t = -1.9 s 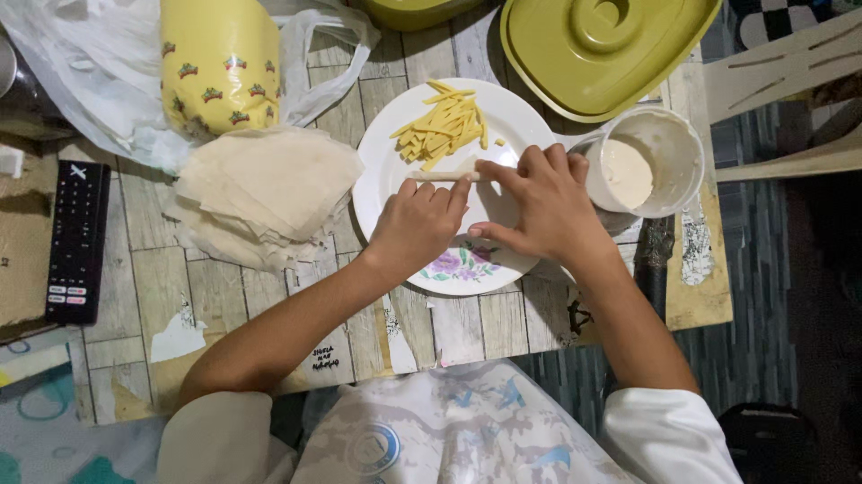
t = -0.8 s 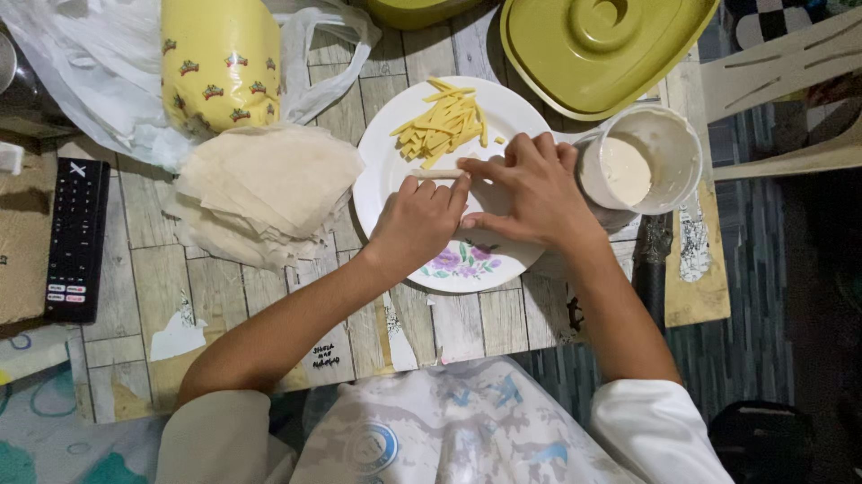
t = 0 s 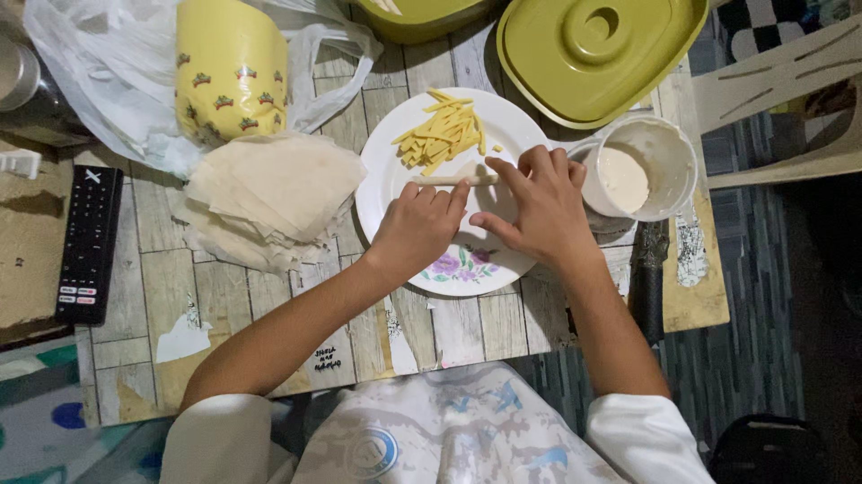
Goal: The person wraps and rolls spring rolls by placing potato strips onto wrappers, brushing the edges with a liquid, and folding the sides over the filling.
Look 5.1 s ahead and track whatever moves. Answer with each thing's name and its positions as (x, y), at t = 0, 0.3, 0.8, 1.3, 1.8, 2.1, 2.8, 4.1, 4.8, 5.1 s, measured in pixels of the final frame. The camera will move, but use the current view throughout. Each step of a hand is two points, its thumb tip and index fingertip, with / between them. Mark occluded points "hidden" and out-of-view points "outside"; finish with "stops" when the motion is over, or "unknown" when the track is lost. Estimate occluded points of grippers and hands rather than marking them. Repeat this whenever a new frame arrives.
thin rolled spring roll: (453, 180) (454, 180) (464, 156) (451, 163) outside outside hidden hidden hidden hidden
pale spring roll wrapper: hidden hidden hidden hidden hidden hidden hidden (440, 214) (448, 204) (460, 213)
stack of spring roll wrappers: (272, 198) (272, 198) (272, 198) (272, 198) (272, 198) (272, 198) (261, 192) (292, 212) (264, 203) (264, 203)
left hand: (450, 213)/(461, 181) (457, 216)/(461, 182) (461, 188)/(456, 167) (415, 208)/(416, 183) (291, 202)/(276, 156) (288, 208)/(280, 169) (252, 139)/(255, 143) (293, 191)/(270, 182) (437, 252)/(434, 213) (448, 232)/(445, 223)
right hand: (470, 222)/(489, 161) (467, 219)/(490, 155) (476, 196)/(491, 132) (482, 158)/(470, 99) outside outside (303, 150)/(271, 29) (480, 232)/(444, 194) (482, 217)/(465, 187) (501, 207)/(478, 192)

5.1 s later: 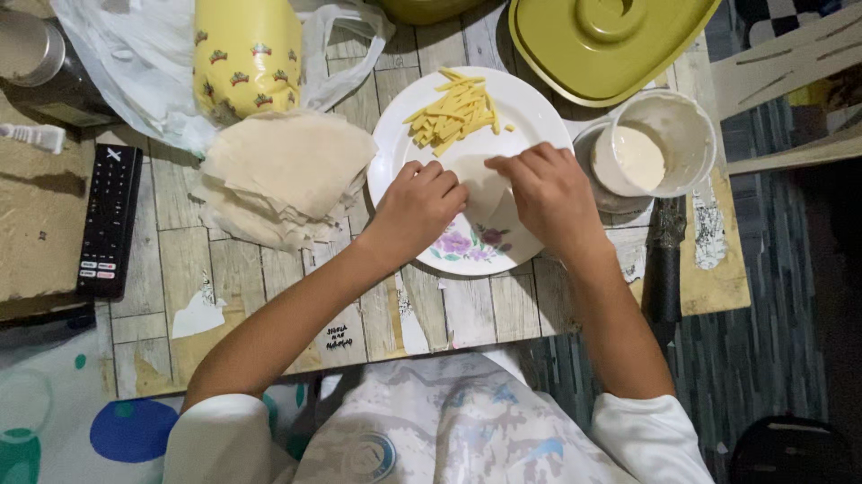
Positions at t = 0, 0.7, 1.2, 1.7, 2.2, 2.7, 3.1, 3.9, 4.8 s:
pale spring roll wrapper: (474, 186) (462, 190) (462, 190) (462, 190) (462, 190) (483, 191) (490, 180) (471, 173) (478, 164)
yellow potato strip: hidden hidden (446, 80) (469, 80) (475, 191) (578, 177) (590, 178) (472, 199) (479, 193)
left hand: (462, 207)/(459, 196) (456, 92)/(439, 78) (451, 84)/(441, 83) (471, 78)/(466, 72) (467, 175)/(461, 154) (467, 181)/(465, 164) (470, 169)/(482, 158) (460, 244)/(462, 182) (465, 210)/(462, 195)
right hand: (516, 179)/(493, 163) (518, 203)/(503, 163) (520, 199)/(516, 162) (516, 169)/(536, 126) (484, 199)/(485, 173) (582, 184)/(590, 171) (609, 183)/(618, 173) (486, 207)/(488, 195) (503, 203)/(497, 188)

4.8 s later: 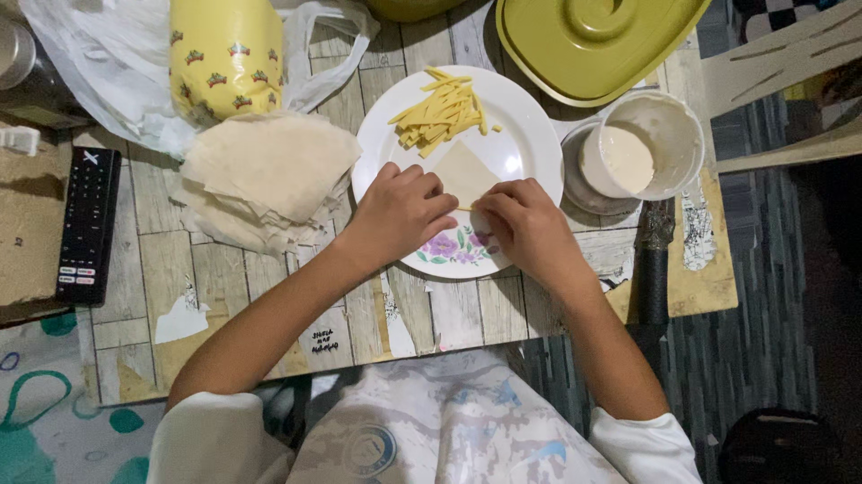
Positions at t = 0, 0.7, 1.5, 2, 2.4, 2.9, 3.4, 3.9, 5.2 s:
pale spring roll wrapper: (462, 179) (454, 178) (455, 187) (457, 186) (458, 186) (459, 188) (458, 192) (448, 199) (453, 188)
left hand: (450, 225)/(446, 211) (448, 216)/(443, 209) (449, 215)/(445, 205) (451, 222)/(451, 210) (452, 220)/(452, 209) (448, 221)/(448, 213) (451, 227)/(451, 216) (432, 224)/(426, 216) (449, 223)/(447, 216)
right hand: (488, 219)/(481, 204) (479, 214)/(464, 186) (472, 212)/(470, 169) (477, 221)/(467, 177) (475, 221)/(461, 173) (472, 228)/(458, 172) (470, 225)/(457, 171) (472, 224)/(460, 172) (482, 228)/(460, 181)

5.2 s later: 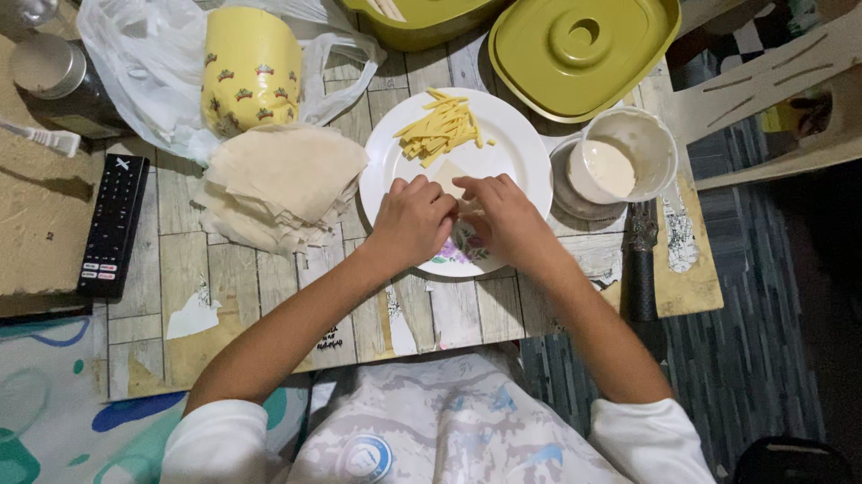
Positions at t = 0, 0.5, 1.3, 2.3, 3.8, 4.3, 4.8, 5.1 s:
left hand: (448, 221)/(447, 214) (446, 222)/(448, 218) (449, 242)/(444, 204) (438, 220)/(441, 184) (439, 184)/(439, 184) (450, 206)/(445, 178) (450, 214)/(442, 175) (446, 217)/(440, 178)
right hand: (478, 224)/(458, 179) (468, 230)/(464, 194) (460, 246)/(461, 198) (448, 223)/(455, 174) (493, 210)/(492, 177) (604, 139)/(605, 169) (500, 169)/(477, 167) (470, 179)/(454, 174)

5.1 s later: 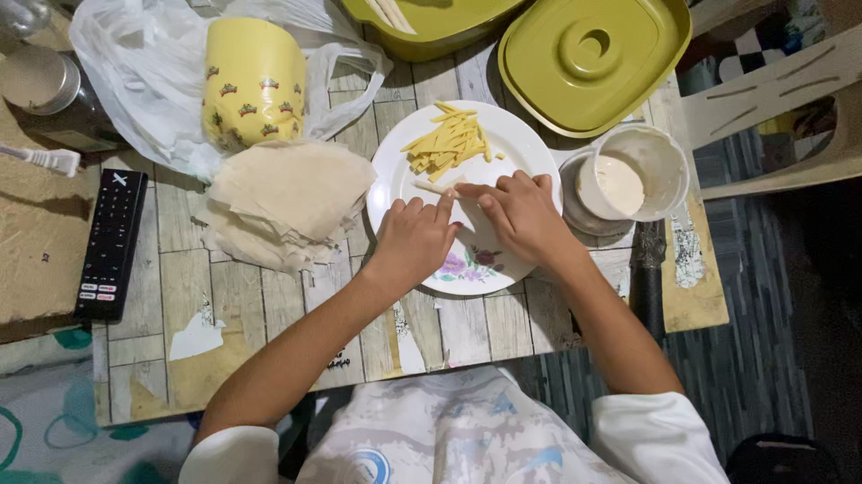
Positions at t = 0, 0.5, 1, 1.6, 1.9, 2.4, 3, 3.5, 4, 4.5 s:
pale spring roll wrapper: (450, 190) (449, 191) (451, 191) (450, 191) (448, 189) (453, 178) (452, 173) outside outside hidden
left hand: (455, 232)/(449, 192) (456, 229)/(448, 192) (457, 230)/(449, 192) (456, 230)/(448, 191) (451, 222)/(447, 187) (448, 206)/(449, 167) (443, 226)/(446, 178) (438, 219)/(433, 170) (430, 216)/(428, 166) (353, 221)/(338, 184)
right hand: (481, 196)/(463, 190) (476, 214)/(459, 189) (470, 230)/(462, 189) (478, 221)/(473, 180) (461, 235)/(468, 183) (461, 212)/(470, 159) (472, 182)/(463, 143) outside outside outside

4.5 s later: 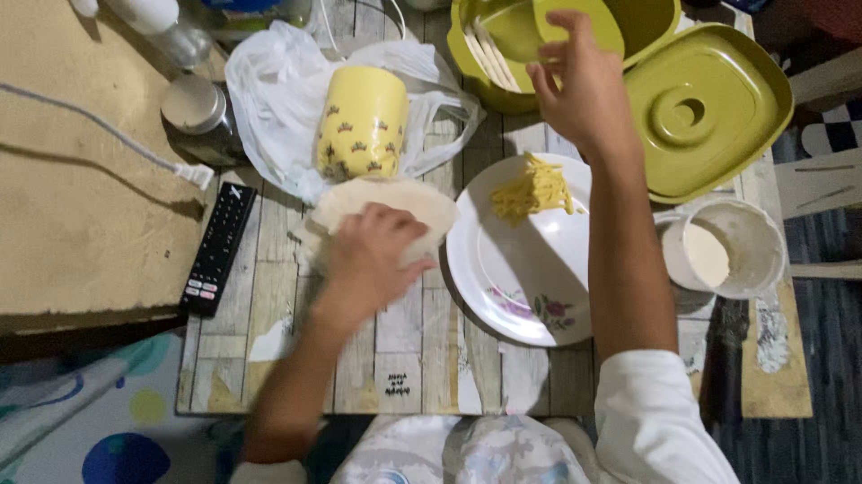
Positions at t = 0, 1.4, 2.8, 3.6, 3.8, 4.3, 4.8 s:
pale spring roll wrapper: hidden (400, 248) (533, 273) (583, 205) (529, 268) (529, 271) (542, 258)
yellow potato strip: hidden hidden hidden (534, 184) (546, 164) (535, 206) (537, 289)
stack of spring roll wrappers: (381, 226) (365, 240) (384, 245) stops
left hand: (429, 266)/(421, 231) (381, 254)/(388, 240) (536, 199)/(522, 184) (540, 187)/(532, 180) (541, 171)/(534, 170) (546, 207)/(545, 206) (539, 297)/(536, 285)
right hand: (534, 68)/(555, 21) (411, 250)/(402, 218) (573, 286)/(573, 257) (577, 265)/(573, 239) (542, 311)/(527, 292) (556, 315)/(552, 286) (551, 303)/(555, 276)

